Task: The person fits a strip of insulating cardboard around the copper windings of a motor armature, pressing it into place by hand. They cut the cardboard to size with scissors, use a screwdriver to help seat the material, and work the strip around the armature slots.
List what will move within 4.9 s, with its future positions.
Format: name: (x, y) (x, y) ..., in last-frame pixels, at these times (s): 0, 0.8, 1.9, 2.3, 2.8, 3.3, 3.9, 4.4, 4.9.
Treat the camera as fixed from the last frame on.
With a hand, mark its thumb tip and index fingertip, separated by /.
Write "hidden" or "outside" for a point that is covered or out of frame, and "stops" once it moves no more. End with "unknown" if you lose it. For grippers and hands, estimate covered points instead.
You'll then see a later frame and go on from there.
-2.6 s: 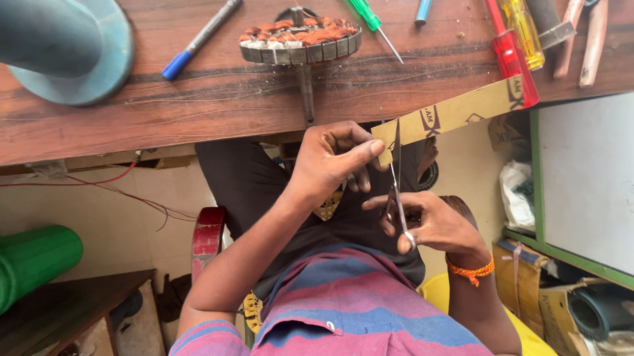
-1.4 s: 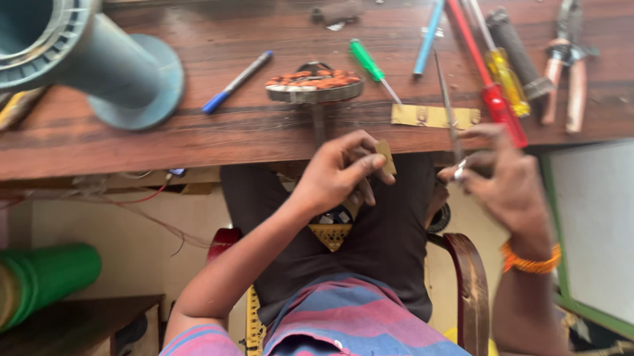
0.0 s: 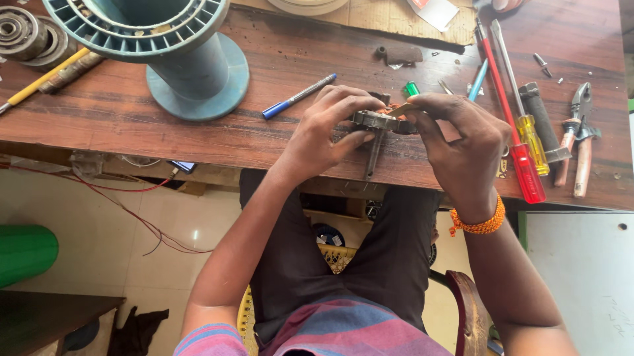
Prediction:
small cardboard piece: (400, 109) (391, 109) (386, 125) (388, 128) (386, 121) (392, 120) (383, 123) (387, 117) (370, 123)
left hand: (371, 137)/(381, 102) (373, 135)/(384, 109) (378, 132)/(385, 108) (377, 130)/(386, 104) (361, 141)/(383, 106) (360, 136)/(386, 105) (375, 135)/(384, 117) (369, 134)/(390, 111) (363, 131)/(375, 113)
right hand: (410, 111)/(416, 99) (396, 114)/(397, 103) (391, 134)/(395, 121) (388, 140)/(390, 114) (388, 128)/(393, 115) (391, 123)/(395, 115) (381, 134)/(391, 108) (422, 214)/(432, 201) (423, 220)/(421, 215)

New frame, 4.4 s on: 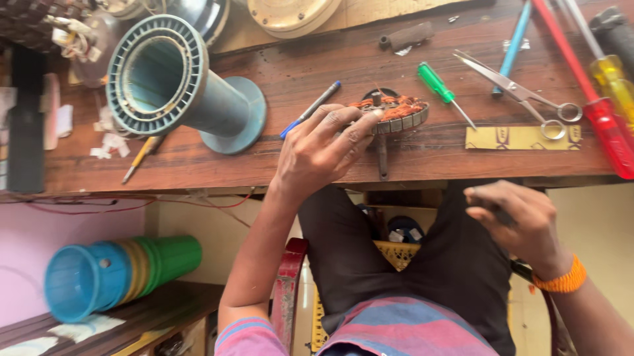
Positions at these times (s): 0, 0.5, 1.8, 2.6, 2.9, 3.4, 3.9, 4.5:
small cardboard piece: (376, 118) (365, 127) (359, 126) (401, 128) (409, 124) (415, 114) (421, 119) hidden
motor armature with copper windings: (388, 113) (386, 113) (384, 113) (400, 114) (405, 115) (407, 111) (406, 115) (402, 116)
long red screwdriver: (609, 133) (609, 133) (609, 133) (611, 129) outside (426, 138) (452, 127) (449, 119)
left hand: (366, 138)/(373, 114) (364, 134)/(362, 118) (359, 135)/(361, 117) (405, 137)/(392, 119) (410, 131)/(397, 114) (421, 129)/(405, 113) (422, 129)/(404, 114) (417, 128)/(398, 109)
right hand: (465, 207)/(475, 191) (480, 211)/(480, 205) outside (621, 136)/outside outside (410, 148)/(453, 111) (405, 133)/(453, 94) (424, 128)/(481, 90)

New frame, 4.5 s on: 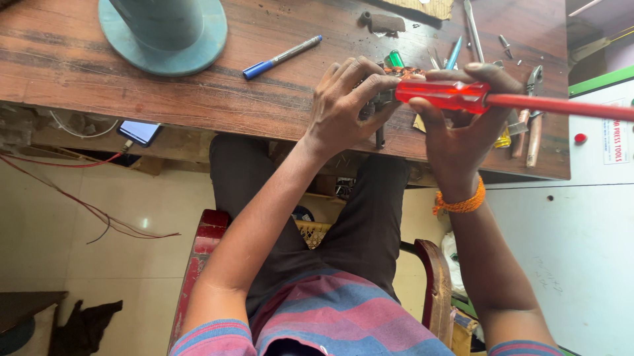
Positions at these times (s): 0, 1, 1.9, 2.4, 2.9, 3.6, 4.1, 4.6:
small cardboard piece: hidden (404, 88) (404, 109) (408, 156) (395, 171) (398, 164) (402, 176) (399, 180)
long red screwdriver: (446, 96) (446, 117) (478, 117) stops
left hand: (399, 102)/(396, 79) (396, 101)/(393, 82) (399, 105)/(396, 95) (407, 159)/(414, 144) (390, 174)/(399, 164) (402, 173)/(405, 163) (397, 181)/(408, 171) (391, 180)/(401, 172)
right hand: (416, 101)/(478, 77) (420, 118)/(480, 99) (468, 145)/(454, 123) (397, 164)/(411, 157) (384, 177)/(395, 174) (399, 175)/(400, 170) (396, 184)/(403, 180) (391, 185)/(401, 180)

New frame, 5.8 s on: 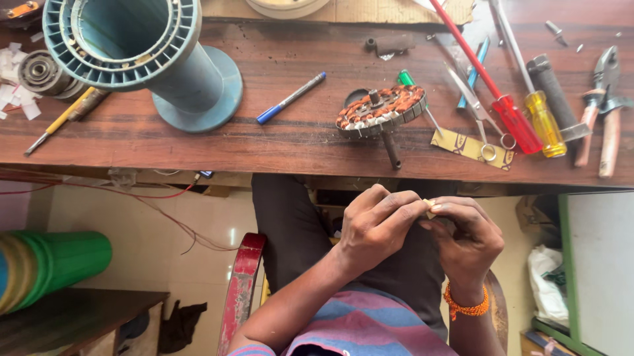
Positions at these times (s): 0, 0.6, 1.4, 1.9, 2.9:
small cardboard piece: (429, 208) (439, 159) (418, 140) (411, 131) (393, 117)
left hand: (416, 211)/(428, 201) (392, 140)/(382, 127) (399, 150)/(383, 135) stops
right hand: (424, 217)/(439, 208) (432, 169)/(460, 149) (419, 152)/(432, 131) (416, 145)/(427, 121) (399, 129)/(406, 108)

